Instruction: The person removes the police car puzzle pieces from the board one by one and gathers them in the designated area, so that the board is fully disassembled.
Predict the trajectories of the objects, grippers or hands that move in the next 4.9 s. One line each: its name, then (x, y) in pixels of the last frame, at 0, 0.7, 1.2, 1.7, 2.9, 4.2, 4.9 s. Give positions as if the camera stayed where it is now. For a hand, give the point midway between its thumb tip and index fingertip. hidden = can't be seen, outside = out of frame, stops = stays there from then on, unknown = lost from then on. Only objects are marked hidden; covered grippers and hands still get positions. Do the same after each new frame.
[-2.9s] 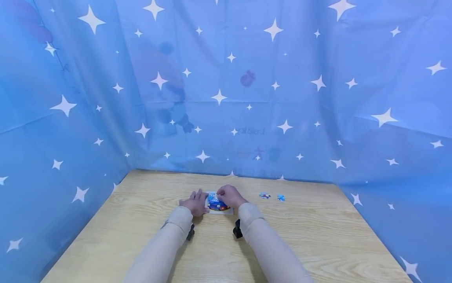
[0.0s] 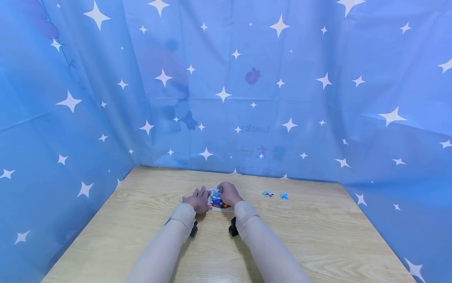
light blue corner puzzle piece: (217, 192) (225, 192) (234, 192) (240, 192) (249, 192) hidden hidden
right hand: (223, 191) (232, 191) (241, 191) (248, 191) (258, 193) (239, 199) (238, 201)

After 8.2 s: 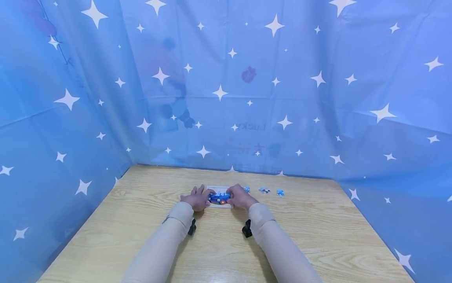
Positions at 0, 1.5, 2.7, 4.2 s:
blue car hood puzzle piece: (227, 197) (228, 195) (237, 195) (262, 199)
right hand: (231, 197) (232, 195) (244, 196) (269, 201)

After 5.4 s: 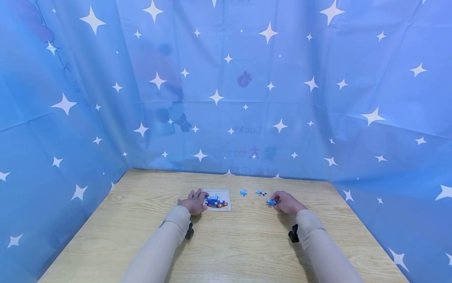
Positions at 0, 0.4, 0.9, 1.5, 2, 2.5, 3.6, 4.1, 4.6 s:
right hand: (279, 205) (284, 206) (286, 206) (288, 206) (287, 205) (266, 196) (226, 198) (221, 200) (222, 198)

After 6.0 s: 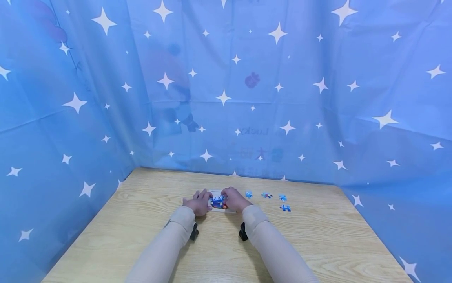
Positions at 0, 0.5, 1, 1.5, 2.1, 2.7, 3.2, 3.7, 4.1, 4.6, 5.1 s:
blue car door puzzle piece: (222, 200) (223, 200) (228, 200) (233, 199) (244, 201) (252, 202) (260, 203) (265, 203) (267, 204) stops
right hand: (228, 199) (230, 199) (234, 199) (239, 199) (250, 200) (259, 203) (267, 203) (272, 203) (274, 204) stops

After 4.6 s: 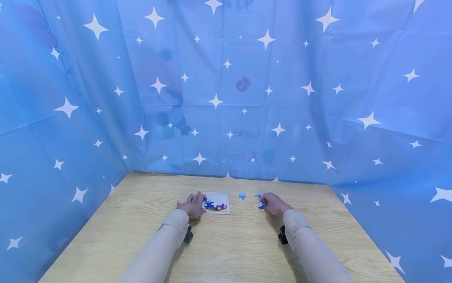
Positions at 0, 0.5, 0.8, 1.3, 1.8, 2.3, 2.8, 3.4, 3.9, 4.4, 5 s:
right hand: (268, 206) (269, 204) (262, 200) (237, 199) (221, 200) (216, 201) (216, 201) (215, 202) (216, 202) (215, 202) (218, 199)

